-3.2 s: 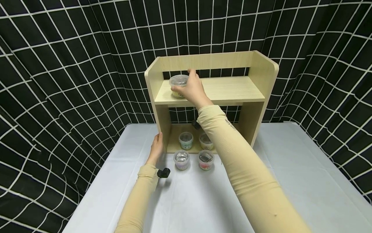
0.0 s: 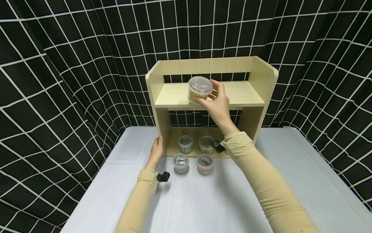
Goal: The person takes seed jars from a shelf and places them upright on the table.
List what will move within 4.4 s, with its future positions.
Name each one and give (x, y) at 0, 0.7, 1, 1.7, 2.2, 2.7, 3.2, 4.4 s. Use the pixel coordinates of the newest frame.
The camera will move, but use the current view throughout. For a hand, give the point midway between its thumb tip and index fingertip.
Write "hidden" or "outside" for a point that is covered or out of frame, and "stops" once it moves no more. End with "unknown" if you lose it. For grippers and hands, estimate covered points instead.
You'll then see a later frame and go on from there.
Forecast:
wide clear jar with yellow label: (199, 90) (209, 104) (212, 111) (221, 130) (225, 141) (230, 148) (230, 153) (230, 163)
right hand: (207, 90) (217, 105) (221, 112) (229, 131) (234, 142) (237, 149) (237, 154) (237, 164)

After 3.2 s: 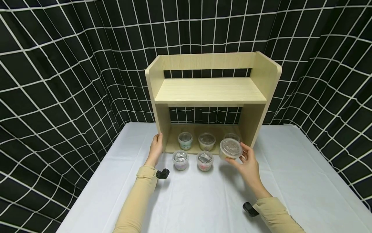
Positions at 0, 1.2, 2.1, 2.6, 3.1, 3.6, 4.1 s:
wide clear jar with yellow label: (230, 150) (230, 160) stops
right hand: (238, 151) (238, 161) (237, 164) (238, 165) (238, 165) (244, 160) (245, 146)

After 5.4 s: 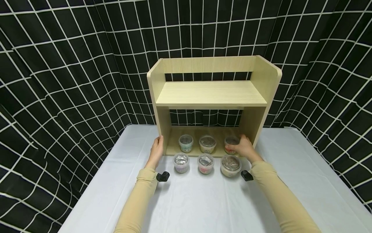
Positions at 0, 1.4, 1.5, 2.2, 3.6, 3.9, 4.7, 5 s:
small clear jar with red label: (231, 144) (231, 144) (231, 144) (232, 144) (228, 138) (224, 139) (214, 144) (209, 150)
right hand: (238, 140) (237, 143) (237, 143) (238, 143) (235, 137) (231, 137) (220, 143) (216, 148)

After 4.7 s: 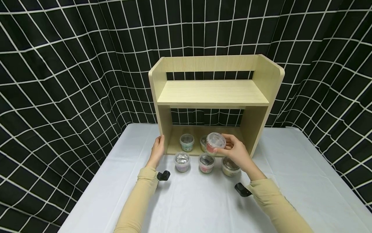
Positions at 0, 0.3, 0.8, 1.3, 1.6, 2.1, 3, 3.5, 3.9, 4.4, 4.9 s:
small clear jar with red label: (215, 144) (210, 149) (201, 158) (193, 168) (189, 171) (183, 176) (181, 179) stops
right hand: (222, 142) (217, 147) (208, 156) (199, 167) (195, 170) (188, 174) (187, 178) stops

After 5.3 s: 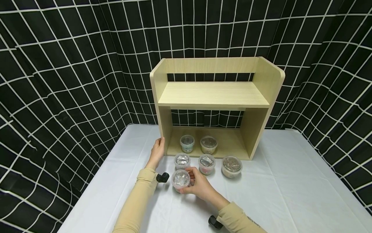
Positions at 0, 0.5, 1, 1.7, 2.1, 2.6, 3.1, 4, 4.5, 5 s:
right hand: (186, 180) (192, 177) (197, 163) (206, 145) (207, 142) (211, 139) (214, 140) stops

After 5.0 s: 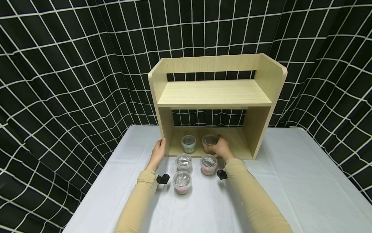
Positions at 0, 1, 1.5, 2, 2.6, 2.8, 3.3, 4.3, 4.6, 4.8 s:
wide clear jar with beige label: (210, 144) (210, 137) (206, 137) (204, 141) (205, 147) (207, 150) (207, 156) (209, 170) (209, 175) (208, 177)
right hand: (216, 141) (215, 135) (212, 134) (209, 139) (211, 145) (213, 147) (213, 154) (215, 168) (215, 173) (214, 175)

